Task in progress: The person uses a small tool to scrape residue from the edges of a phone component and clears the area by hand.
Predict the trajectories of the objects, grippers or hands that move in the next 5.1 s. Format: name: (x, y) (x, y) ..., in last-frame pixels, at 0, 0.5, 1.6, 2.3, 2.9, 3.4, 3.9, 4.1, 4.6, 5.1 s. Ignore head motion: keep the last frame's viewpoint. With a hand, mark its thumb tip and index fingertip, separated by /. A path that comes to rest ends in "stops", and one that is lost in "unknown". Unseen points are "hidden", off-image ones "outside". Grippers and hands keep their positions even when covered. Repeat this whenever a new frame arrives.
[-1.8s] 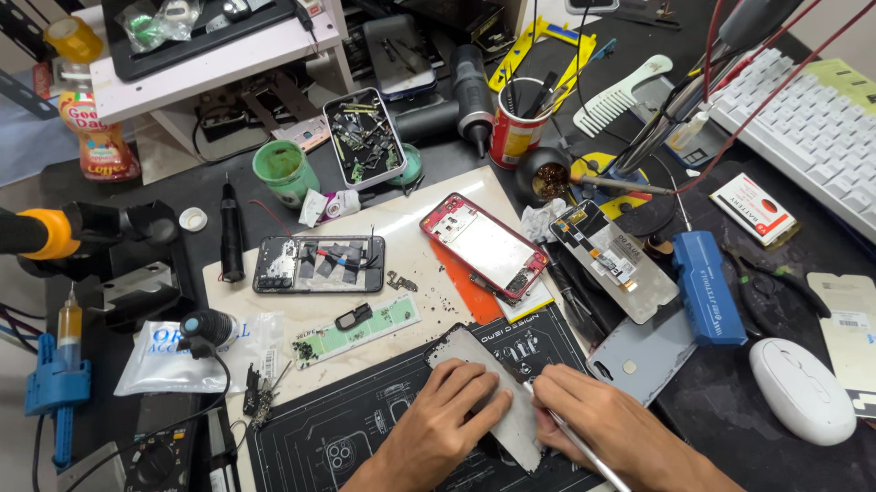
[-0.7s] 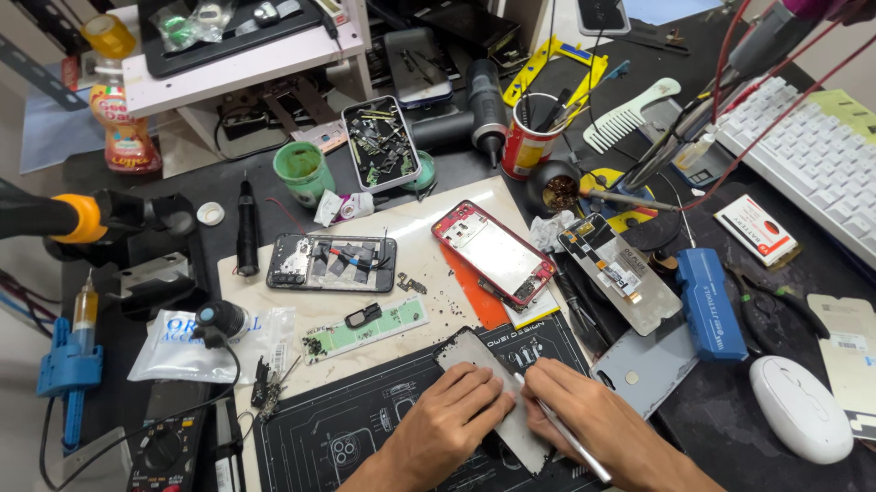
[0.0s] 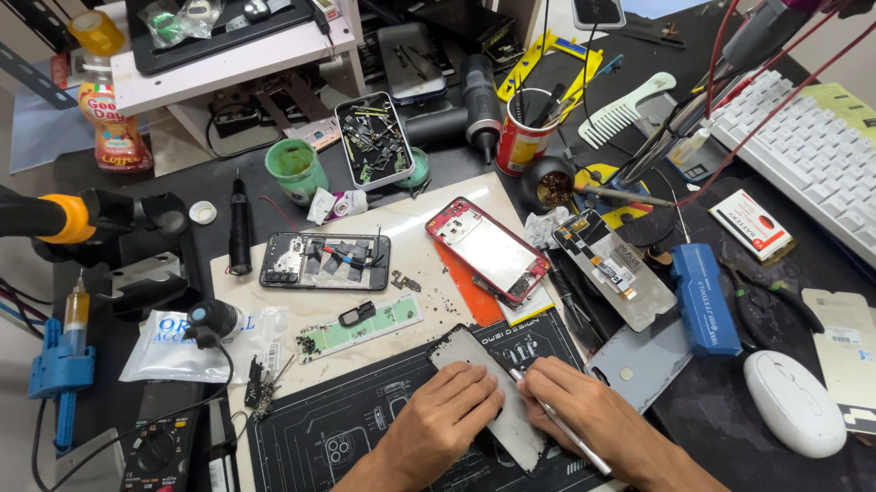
grey phone screen panel with black edges: (493, 395) (493, 397) (508, 413) (512, 411) (512, 414) (497, 398) (491, 392) (487, 390) (478, 386) (465, 386)
silver metal scraping knife: (560, 422) (562, 427) (574, 385) (561, 400) (557, 405) (603, 360) (630, 352) (630, 387) (616, 447) (598, 413)
left hand: (484, 412)/(495, 391) (485, 410)/(497, 393) (506, 432)/(513, 416) (501, 439)/(514, 421) (510, 438)/(517, 423) (492, 412)/(501, 390) (486, 404)/(496, 387) (480, 404)/(490, 382) (458, 403)/(481, 378) (442, 403)/(463, 371)
right hand: (526, 412)/(527, 392) (527, 417)/(532, 398) (511, 384)/(517, 379) (527, 383)/(534, 373) (524, 397)/(535, 379) (553, 338)/(572, 338) (585, 314)/(577, 306) (589, 345)/(579, 317) (580, 450)/(574, 429) (566, 446)/(587, 406)

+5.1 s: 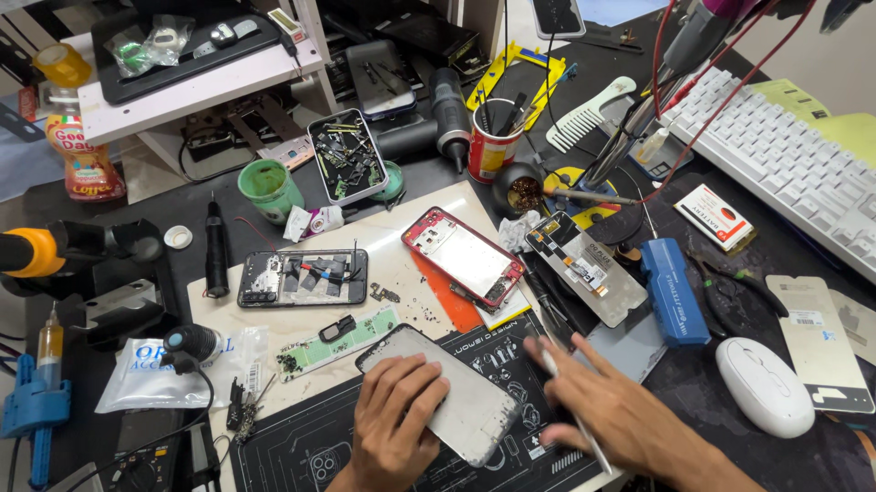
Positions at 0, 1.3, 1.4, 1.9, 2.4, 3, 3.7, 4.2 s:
silver metal scraping knife: (575, 409) (569, 409) (569, 416) (587, 433) (586, 450) (578, 455) (565, 451) (562, 447)
left hand: (422, 411)/(439, 378) (455, 410)/(460, 395) (459, 412)/(461, 395) (450, 409)/(463, 381) stops
right hand: (546, 443)/(564, 403) (538, 409)/(551, 398) (540, 429)/(552, 409) (555, 411)/(543, 373) (552, 431)/(550, 417) (548, 442)/(554, 429) (536, 438)/(539, 419) (528, 430)/(531, 412)

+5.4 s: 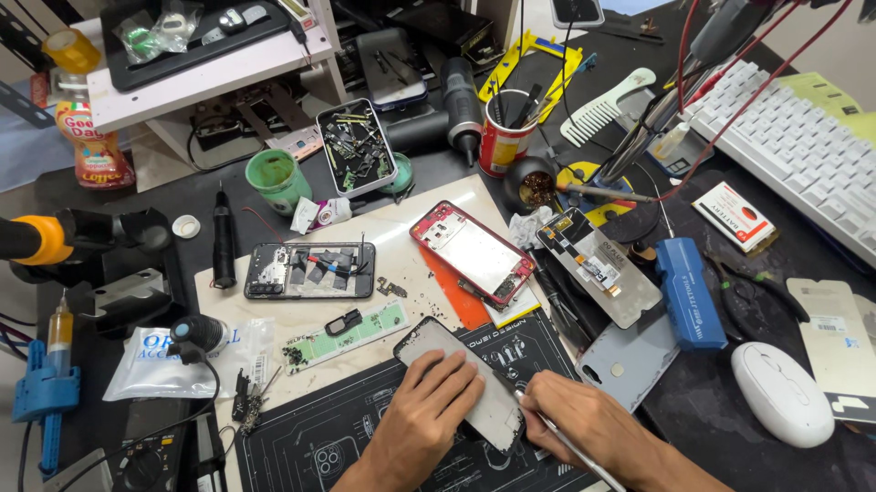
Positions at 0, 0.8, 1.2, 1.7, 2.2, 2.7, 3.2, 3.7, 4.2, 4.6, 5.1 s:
silver metal scraping knife: (568, 443) (575, 436) (571, 440) (574, 443) (572, 442) (568, 439) (553, 428) (589, 446) (585, 449) (572, 443) (574, 443)
right hand: (527, 421)/(536, 410) (541, 417)/(547, 406) (539, 423)/(543, 409) (540, 426)/(543, 410) (540, 425)/(542, 408) (526, 418)/(530, 404) (511, 407)/(519, 393) (547, 423)/(552, 411) (540, 424)/(549, 415) (528, 419)/(538, 406) (530, 417)/(535, 405)

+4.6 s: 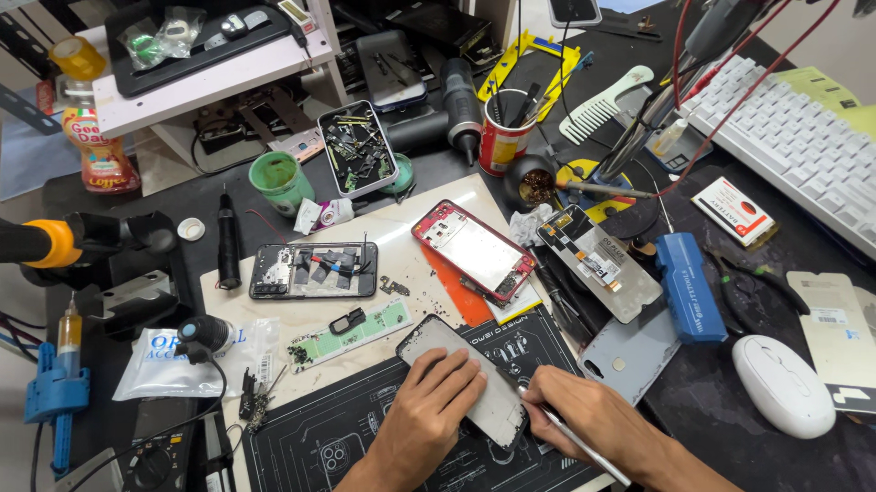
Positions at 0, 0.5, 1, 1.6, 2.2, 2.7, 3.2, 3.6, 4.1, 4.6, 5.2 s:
grey phone screen panel with black edges: (464, 381) (465, 383) (463, 378) (462, 379) (467, 380) (475, 382) (481, 383) (489, 390) (495, 395) stops
silver metal scraping knife: (574, 437) (575, 437) (565, 425) (558, 422) (576, 402) (559, 394) (571, 375) (568, 378) (557, 391) (556, 405) (559, 382)
left hand: (452, 404)/(478, 377) (455, 403)/(475, 375) (452, 403)/(476, 375) (451, 404)/(476, 375) (464, 405)/(476, 374) (477, 405)/(492, 377) (478, 407)/(495, 379) (486, 415)/(507, 389) (495, 415)/(512, 395) stops
right hand: (530, 414)/(540, 401) (532, 412)/(536, 400) (524, 405)/(534, 392) (518, 401)/(529, 389) (534, 374)/(523, 354) (520, 372)/(528, 368) (534, 347)/(544, 346) (517, 361)/(518, 346) (514, 366)/(529, 363) (512, 373)/(529, 370) (526, 358)/(534, 354)

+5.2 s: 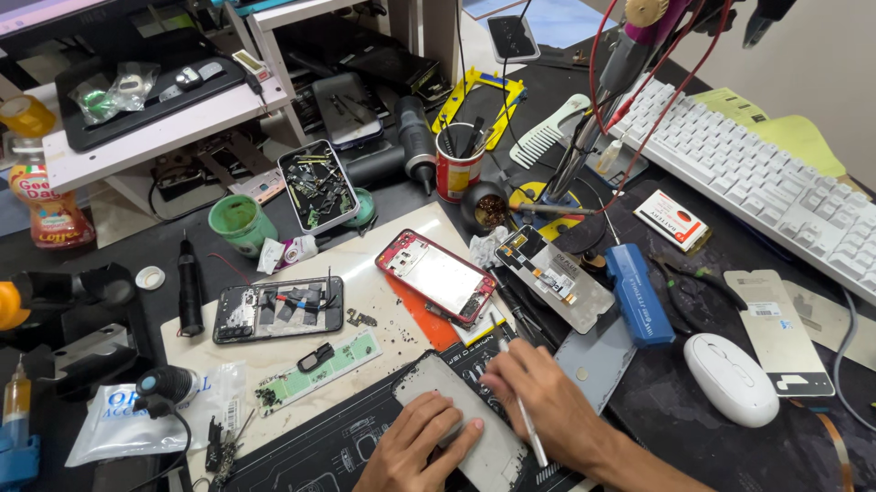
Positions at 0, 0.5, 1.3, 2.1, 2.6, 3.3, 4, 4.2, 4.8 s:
grey phone screen panel with black edges: (461, 425) (454, 420) (453, 423) (455, 426) (454, 419) (445, 414) stops
silver metal scraping knife: (521, 405) (562, 372) (571, 431) (552, 405) (538, 439) (543, 441) (537, 454) stops
left hand: (460, 444)/(477, 423) (439, 434)/(469, 414) (444, 438)/(467, 414) (448, 441)/(467, 416) (450, 437)/(465, 414) (434, 426)/(457, 407) stops
right hand: (488, 383)/(496, 379) (523, 350)/(519, 344) (530, 418)/(532, 406) (513, 387)/(515, 370) (499, 440)/(504, 422) (516, 426)/(513, 410) (506, 440)/(508, 424) (502, 439)/(504, 425) (499, 441)/(502, 426)

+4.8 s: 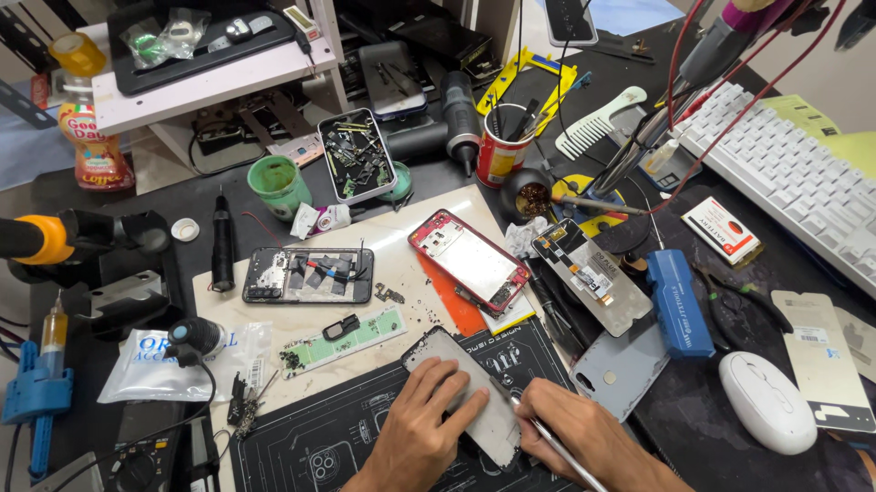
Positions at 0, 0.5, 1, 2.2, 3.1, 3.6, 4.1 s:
silver metal scraping knife: (558, 446) (559, 445) (557, 441) (562, 446) (549, 439) (550, 435) (545, 433)
right hand: (526, 431)/(531, 417) (521, 431)/(528, 413) (517, 422)/(526, 407) (518, 421)/(525, 409) (513, 418)/(519, 403) (510, 414)/(515, 399) (504, 410)/(513, 396)

